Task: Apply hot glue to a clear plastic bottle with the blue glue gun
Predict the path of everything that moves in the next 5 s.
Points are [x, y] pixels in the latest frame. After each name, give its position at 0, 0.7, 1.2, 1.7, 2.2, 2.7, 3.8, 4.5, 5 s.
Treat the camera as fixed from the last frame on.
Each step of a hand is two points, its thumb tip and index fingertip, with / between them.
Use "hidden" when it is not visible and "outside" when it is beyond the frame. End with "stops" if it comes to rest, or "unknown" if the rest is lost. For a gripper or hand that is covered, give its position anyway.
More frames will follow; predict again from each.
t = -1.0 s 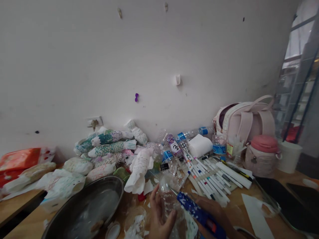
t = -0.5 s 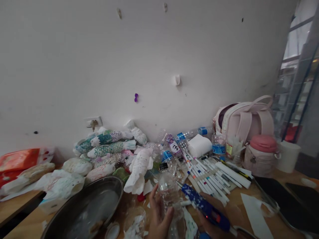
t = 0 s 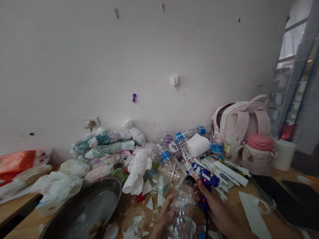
clear plastic bottle with black cap: [175, 208] [183, 215] stops
blue hot glue gun: [205, 186] [201, 183] [201, 184] [199, 188] [199, 189] [200, 188] [202, 188] [200, 188] [200, 189]
right hand: [198, 182]/[196, 185] [194, 189]/[193, 190] [194, 188]/[191, 188] [193, 194]/[189, 190] [193, 194]/[191, 190] [193, 192]/[190, 189] [192, 195]/[191, 188] [192, 195]/[188, 188] [191, 194]/[187, 189]

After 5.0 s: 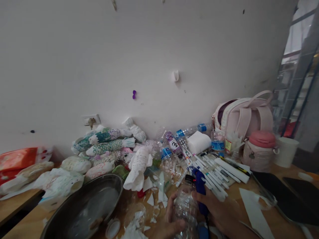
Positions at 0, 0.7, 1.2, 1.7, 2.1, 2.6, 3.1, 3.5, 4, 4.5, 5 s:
clear plastic bottle with black cap: [185, 211] [182, 209] [182, 209] [183, 209] [183, 209] [178, 207] [172, 204] [168, 202] stops
blue hot glue gun: [200, 186] [202, 183] [200, 185] [198, 188] [198, 187] [202, 184] [194, 198] [193, 203] stops
left hand: [180, 225]/[181, 193] [180, 210]/[175, 185] [176, 214]/[174, 188] [177, 213]/[176, 186] [176, 212]/[175, 185] [173, 205]/[169, 182] unknown
right hand: [191, 191]/[188, 185] [194, 179]/[194, 188] [191, 186]/[192, 188] [191, 191]/[190, 189] [189, 190]/[189, 189] [194, 187]/[193, 190] [192, 208]/[189, 201] [192, 215]/[187, 204] unknown

